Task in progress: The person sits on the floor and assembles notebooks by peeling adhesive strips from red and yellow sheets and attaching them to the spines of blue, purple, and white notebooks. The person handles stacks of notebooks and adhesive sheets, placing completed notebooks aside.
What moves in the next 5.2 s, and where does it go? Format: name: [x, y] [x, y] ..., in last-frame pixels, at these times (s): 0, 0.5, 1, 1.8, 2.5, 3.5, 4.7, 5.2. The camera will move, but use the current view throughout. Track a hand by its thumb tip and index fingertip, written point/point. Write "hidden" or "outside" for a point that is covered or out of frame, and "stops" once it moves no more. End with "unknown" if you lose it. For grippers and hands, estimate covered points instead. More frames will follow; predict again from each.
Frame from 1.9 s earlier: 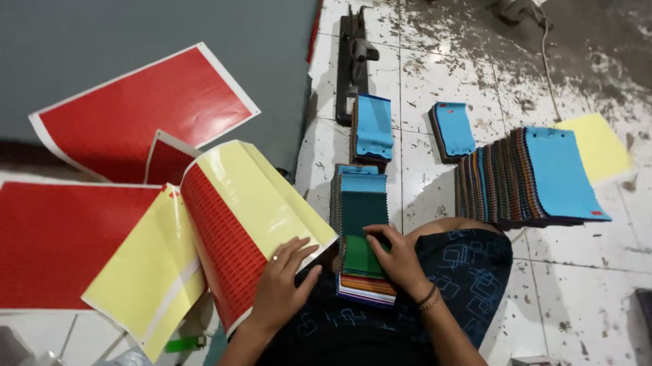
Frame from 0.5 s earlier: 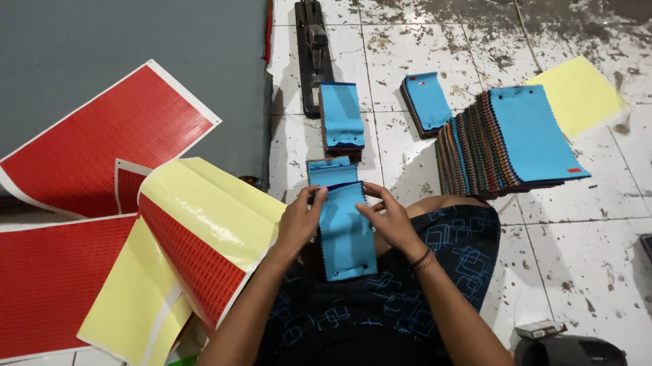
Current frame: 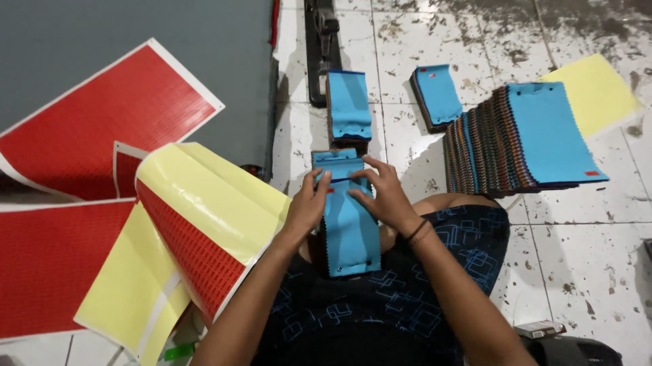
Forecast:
blue fabric swatch booklet: [350, 228] [351, 227] [352, 230] [414, 188] [414, 162] [411, 156] stops
thick blue fabric swatch stack: [349, 108] [349, 108] [349, 108] [349, 108] [349, 108] [349, 101] [347, 108] [379, 114]
left hand: [328, 168]/[319, 169] [332, 189]/[314, 167] [327, 192]/[311, 170] [410, 198]/[390, 190] [414, 149]/[398, 139] [332, 67]/[329, 102] [332, 67]/[324, 101] [355, 75]/[341, 86]
right hand: [350, 191]/[352, 176] [348, 178]/[348, 162] [338, 203]/[341, 182] [415, 137]/[399, 120] [396, 114]/[388, 106] [352, 80]/[361, 101] [348, 83]/[366, 94] [387, 82]/[390, 93]

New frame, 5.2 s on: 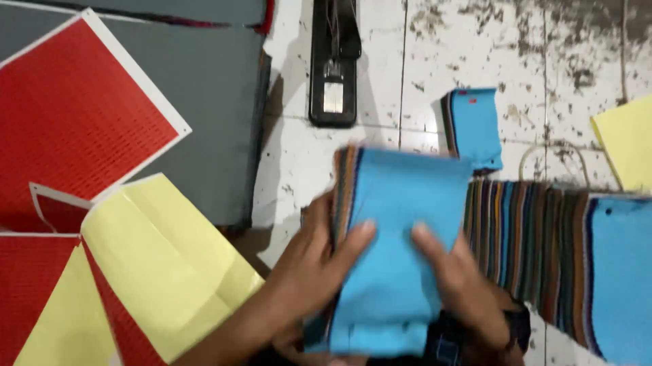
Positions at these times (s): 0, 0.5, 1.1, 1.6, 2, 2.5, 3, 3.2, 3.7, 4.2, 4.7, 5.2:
thick blue fabric swatch stack: [395, 249] [335, 359] outside outside outside outside outside stops
half-peeled red and yellow sticker sheet: [163, 269] [163, 269] [163, 269] [163, 269] [163, 269] [163, 269] [176, 276] [192, 269] [185, 283] [180, 269] [178, 276] [166, 282]
left hand: [368, 223]/[346, 189] [307, 340]/[298, 300] [319, 335]/[304, 300] outside/[295, 290] outside outside outside outside outside outside outside outside
right hand: [417, 224]/[416, 197] [345, 338]/[365, 294] [344, 352]/[367, 310] [348, 347]/[374, 285] outside [305, 346]/[295, 332] outside outside outside outside outside outside

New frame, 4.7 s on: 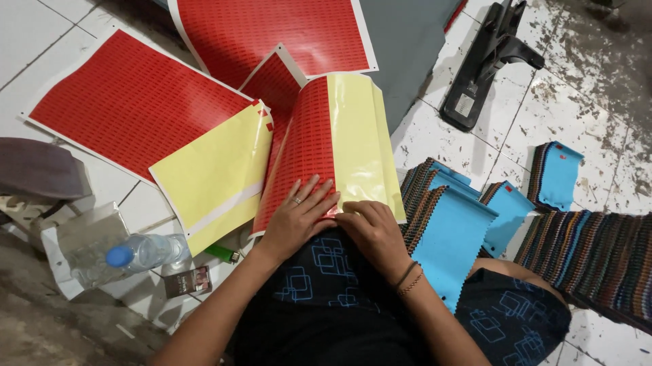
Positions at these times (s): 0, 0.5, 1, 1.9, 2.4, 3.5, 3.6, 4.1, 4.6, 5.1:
half-peeled red and yellow sticker sheet: [332, 156] [331, 152] [331, 154] [331, 158] [330, 160] [363, 173] stops
left hand: [339, 223]/[343, 196] [333, 219]/[336, 188] [329, 218]/[336, 188] [330, 221]/[334, 202] [334, 221]/[331, 202] [460, 185]/[458, 181] [456, 182]/[456, 180] [460, 194]/[460, 186] [460, 202]/[463, 197] [453, 226]/[453, 221]
right hand: [339, 223]/[336, 216] [344, 215]/[344, 204] [332, 214]/[330, 197] [335, 215]/[329, 189] [331, 215]/[313, 194] [471, 198]/[466, 200] [472, 198]/[467, 199] [468, 200]/[468, 199] [480, 205]/[472, 206] [478, 203]/[485, 189]

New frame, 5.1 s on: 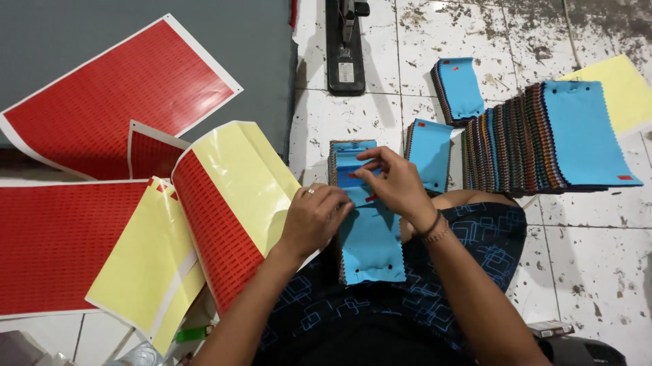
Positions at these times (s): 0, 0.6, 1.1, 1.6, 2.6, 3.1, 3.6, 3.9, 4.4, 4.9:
left hand: [352, 204]/[350, 199] [341, 196]/[344, 190] [346, 176]/[340, 166] [356, 216]/[346, 206] [349, 194]/[344, 183] [347, 199]/[351, 192] [350, 203]/[345, 188] [350, 205]/[346, 192] [350, 200]/[343, 185] [361, 202]/[359, 197]
right hand: [358, 173]/[359, 157] [350, 172]/[351, 154] [355, 175]/[356, 156] [360, 169]/[365, 145] [351, 171]/[343, 147] [382, 163]/[385, 143] [352, 166]/[350, 142] [352, 165]/[347, 141] [348, 169]/[339, 148] [401, 168]/[397, 146]

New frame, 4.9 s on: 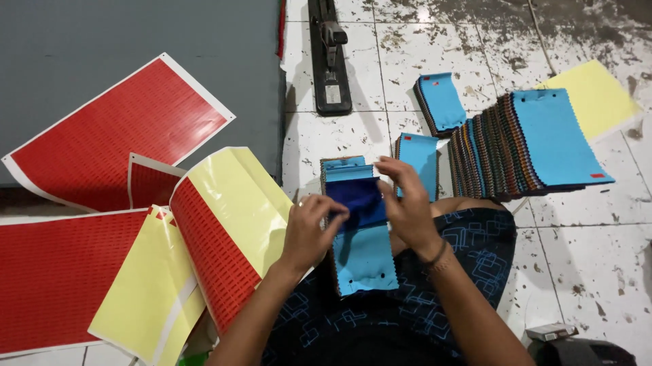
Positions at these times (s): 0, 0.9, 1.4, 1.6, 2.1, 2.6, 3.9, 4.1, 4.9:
half-peeled red and yellow sticker sheet: [232, 234] [232, 234] [245, 228] [248, 229] [242, 228] [240, 228] [233, 234] stops
left hand: [348, 217]/[346, 211] [359, 273]/[359, 262] [271, 282]/[252, 252] [258, 295]/[231, 262] [252, 289]/[235, 263] [252, 292]/[230, 265] [242, 286]/[228, 263] [240, 287]/[231, 265] [239, 284]/[225, 261]
right hand: [381, 181]/[375, 162] [403, 189]/[393, 185] [356, 243]/[353, 234] [294, 275]/[288, 261] [242, 287]/[230, 277] [244, 289]/[241, 286] [228, 290]/[201, 277] [230, 288]/[208, 274] [239, 275]/[213, 260]

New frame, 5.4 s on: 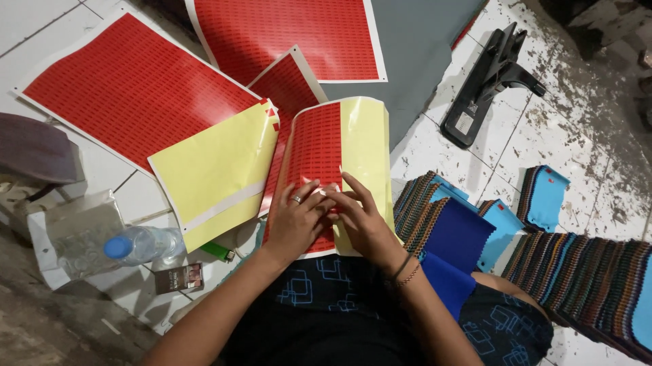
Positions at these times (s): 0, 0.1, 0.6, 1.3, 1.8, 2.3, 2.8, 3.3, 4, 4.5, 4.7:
half-peeled red and yellow sticker sheet: [336, 176] [337, 176] [347, 179] [357, 178] stops
left hand: [329, 221]/[331, 210] [335, 220]/[333, 206] [378, 227]/[384, 209] [461, 198]/[464, 194] [456, 204]/[457, 196] [469, 209]/[468, 204] [448, 233]/[455, 231] [454, 221]/[463, 210] [463, 211]/[464, 204] [472, 219]/[471, 217] [455, 236]/[457, 233]
right hand: [341, 212]/[325, 190] [339, 211]/[325, 191] [466, 230]/[463, 224] [470, 208]/[465, 209] [463, 206]/[463, 211] [486, 216]/[478, 216] [479, 215]/[484, 199] [467, 209]/[472, 195] [477, 220]/[489, 203] [516, 214]/[531, 198] [485, 213]/[497, 193]

